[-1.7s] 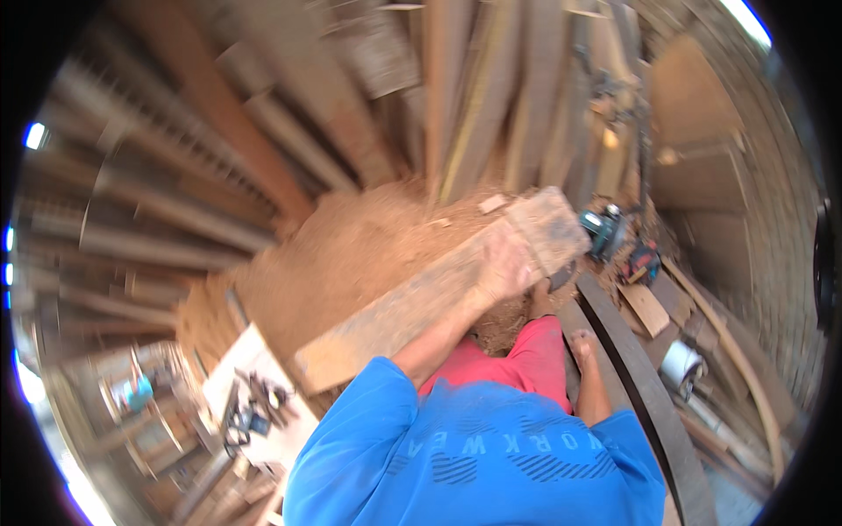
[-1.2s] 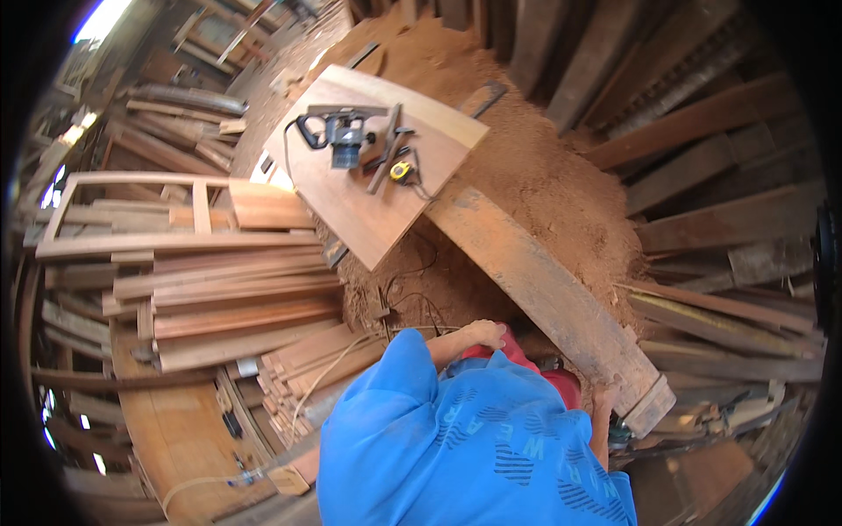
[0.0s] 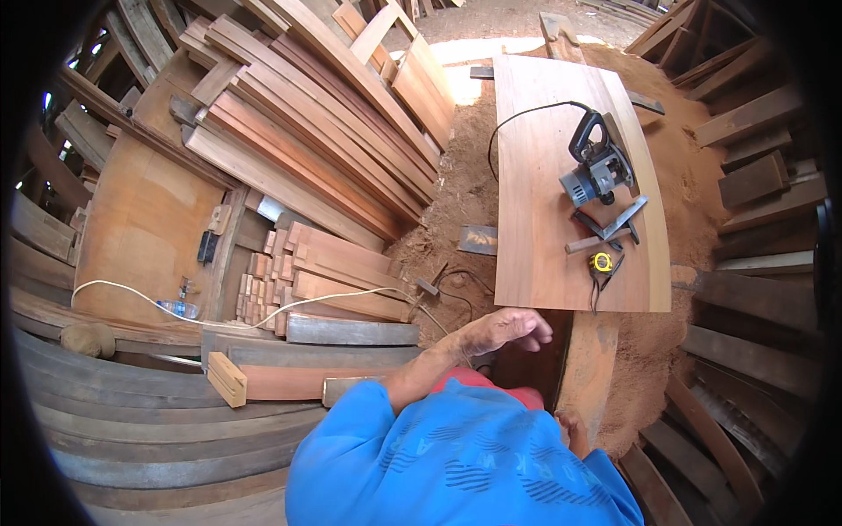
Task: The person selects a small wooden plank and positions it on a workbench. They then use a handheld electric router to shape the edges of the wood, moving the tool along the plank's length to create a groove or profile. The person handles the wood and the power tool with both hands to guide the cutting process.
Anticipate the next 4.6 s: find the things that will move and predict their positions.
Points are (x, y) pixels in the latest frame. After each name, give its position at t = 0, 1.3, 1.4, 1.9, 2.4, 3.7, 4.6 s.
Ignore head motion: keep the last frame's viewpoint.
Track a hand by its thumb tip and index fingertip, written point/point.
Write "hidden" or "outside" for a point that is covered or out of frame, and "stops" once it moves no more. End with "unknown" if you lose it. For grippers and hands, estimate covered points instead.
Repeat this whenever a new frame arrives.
left hand: (529, 326)/(544, 338) (391, 334)/(389, 336) (379, 334)/(378, 337) (353, 298)/(357, 303) (365, 300)/(361, 306) (341, 346)/(353, 351) (445, 295)/(440, 293)
right hand: (556, 425)/(557, 430) (541, 294)/(552, 278) (544, 297)/(555, 282) (546, 303)/(560, 289) (535, 296)/(556, 286) (447, 292)/(451, 289) (464, 236)/(478, 225)

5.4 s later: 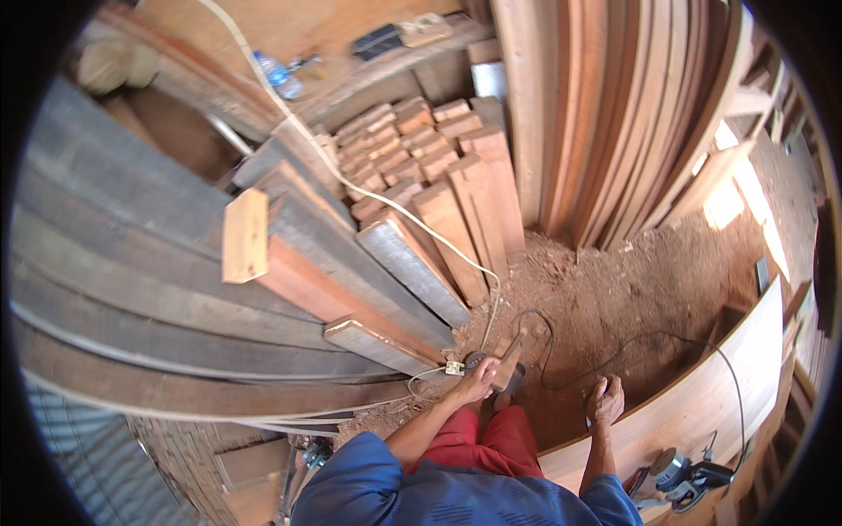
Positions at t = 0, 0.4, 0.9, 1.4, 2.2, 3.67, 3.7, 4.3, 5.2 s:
wooden marking gauge: (507, 364) (429, 417) (412, 425) (396, 453) (370, 459) (344, 456) (342, 457) (323, 494) (336, 477)
left hand: (493, 371)/(496, 364) (421, 420)/(421, 414) (405, 443)/(408, 441) (376, 463)/(378, 459) (347, 474)/(351, 471) (327, 476)/(325, 477) (324, 478)/(323, 478) (310, 517)/(312, 516) (340, 522)/outside
right hand: (604, 379)/(608, 378) (602, 369)/(610, 371) (602, 360)/(617, 354) (504, 362)/(508, 360) (469, 384)/(475, 383) (337, 454)/(347, 451) (343, 450)/(353, 447) (386, 434)/(393, 436) (372, 449)/(380, 445)

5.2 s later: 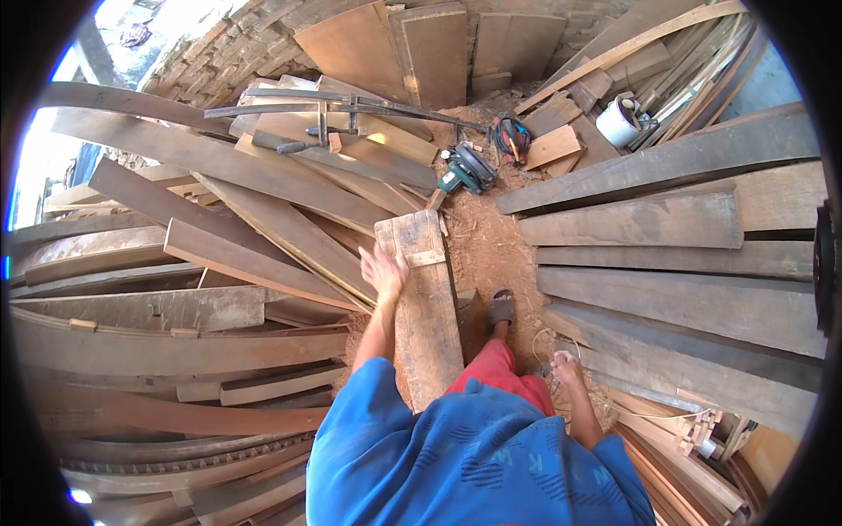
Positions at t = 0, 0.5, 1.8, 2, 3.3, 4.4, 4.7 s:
small light wooden plank: (551, 146) (551, 146) (551, 146) (551, 146) (551, 146) (548, 136) (485, 158)
left hand: (400, 256)/(374, 242) (495, 317)/(531, 304) (436, 398)/(431, 392) (424, 365)/(412, 354) (414, 227)/(406, 227) (424, 228)/(411, 225) (416, 212)/(391, 209)
right hand: (557, 353)/(554, 355) (561, 310)/(539, 313) (536, 356)/(538, 354) (577, 354)/(582, 351) (574, 159)/(587, 154) (575, 146)/(581, 150) (552, 176)/(544, 179)

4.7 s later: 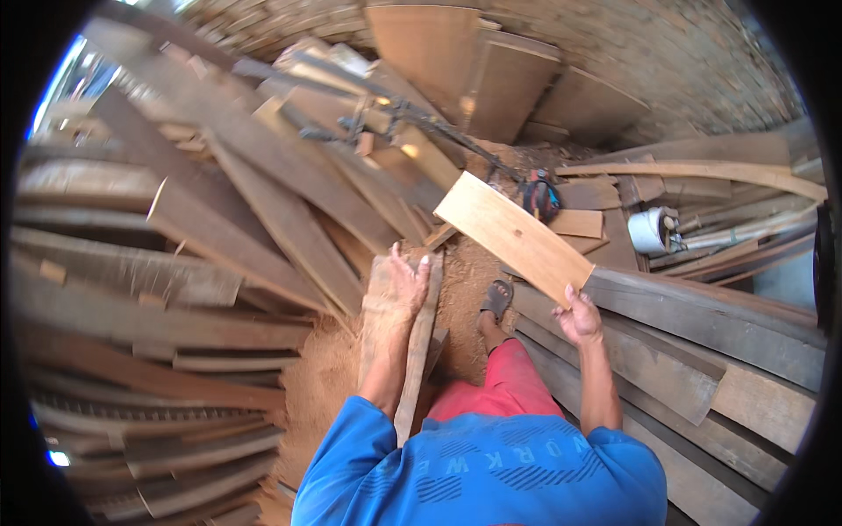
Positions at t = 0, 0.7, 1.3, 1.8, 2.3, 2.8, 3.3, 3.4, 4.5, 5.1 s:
small light wooden plank: (514, 238) (312, 438) (318, 471) (331, 460) (394, 397) (405, 385) (398, 380) (399, 377) (406, 373) (402, 380)
left hand: (423, 262)/(398, 245) (297, 436)/(297, 410) (266, 448)/(268, 442) (312, 454)/(315, 438) (409, 428)/(410, 419) (397, 411)/(398, 407) (418, 412)/(381, 401) (422, 412)/(387, 393) (431, 395)/(440, 397) (418, 407)/(418, 400)
right hand: (569, 285)/(561, 283) (388, 419)/(382, 389) (342, 466)/(339, 453) (344, 439)/(342, 431) (415, 356)/(421, 353) (433, 356)/(433, 359) (431, 334)/(439, 333) (431, 336)/(441, 333) (441, 324)/(445, 327) (435, 309)/(447, 314)

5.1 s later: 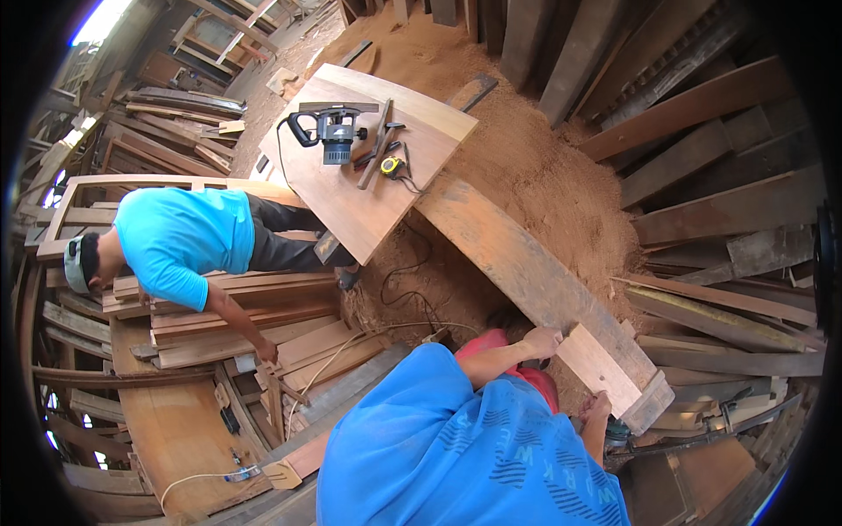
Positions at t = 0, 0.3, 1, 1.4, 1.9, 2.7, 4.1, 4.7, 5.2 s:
small light wooden plank: (599, 370) (594, 368) (607, 344) (607, 344) hidden hidden hidden hidden hidden
electric router with wooden fence: (335, 134) (335, 134) (335, 134) (335, 134) (335, 134) (335, 134) (335, 137) (333, 143) (357, 153)
left hand: (554, 344)/(556, 343) (513, 319)/(514, 320) (408, 270)/(387, 258) (401, 263)/(379, 250) (398, 259)/(382, 248) (394, 247)/(398, 254) (319, 131)/(320, 131) (316, 159)/(314, 156) (314, 173)/(311, 171)
right hand: (606, 391)/(594, 393) (589, 371)/(582, 388) (553, 324)/(588, 312) (558, 324)/(585, 317) (502, 233)/(514, 221) (411, 186)/(420, 159) (436, 188)/(450, 173) (406, 150)/(411, 129) (379, 156)/(381, 142)

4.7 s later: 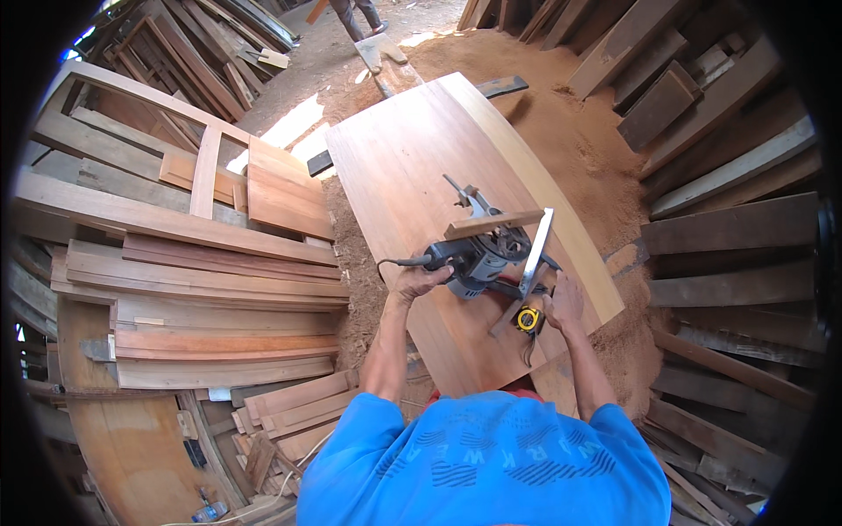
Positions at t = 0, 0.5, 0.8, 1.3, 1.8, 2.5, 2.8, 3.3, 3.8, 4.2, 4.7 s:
electric router with wooden fence: (479, 254) (483, 260) (460, 269) (449, 271) (460, 268) stops
left hand: (451, 270)/(447, 258) (429, 274)/(423, 265) (396, 250)/(377, 242) (406, 262)/(403, 263) (438, 242)/(409, 259) (439, 245)/(411, 258) (437, 244)/(409, 258) (438, 243)/(409, 256) (431, 245)/(406, 256) (381, 264)/(364, 253) (395, 261)/(391, 257)
right hand: (547, 298)/(561, 274) (505, 275)/(512, 256) (493, 285)/(493, 271) (489, 286)/(481, 277) (490, 289)/(483, 278) (494, 285)/(487, 276) (491, 285)/(484, 274) (491, 287)/(484, 276) (492, 291)/(487, 278) (488, 290)/(482, 266) (487, 277)/(491, 261)

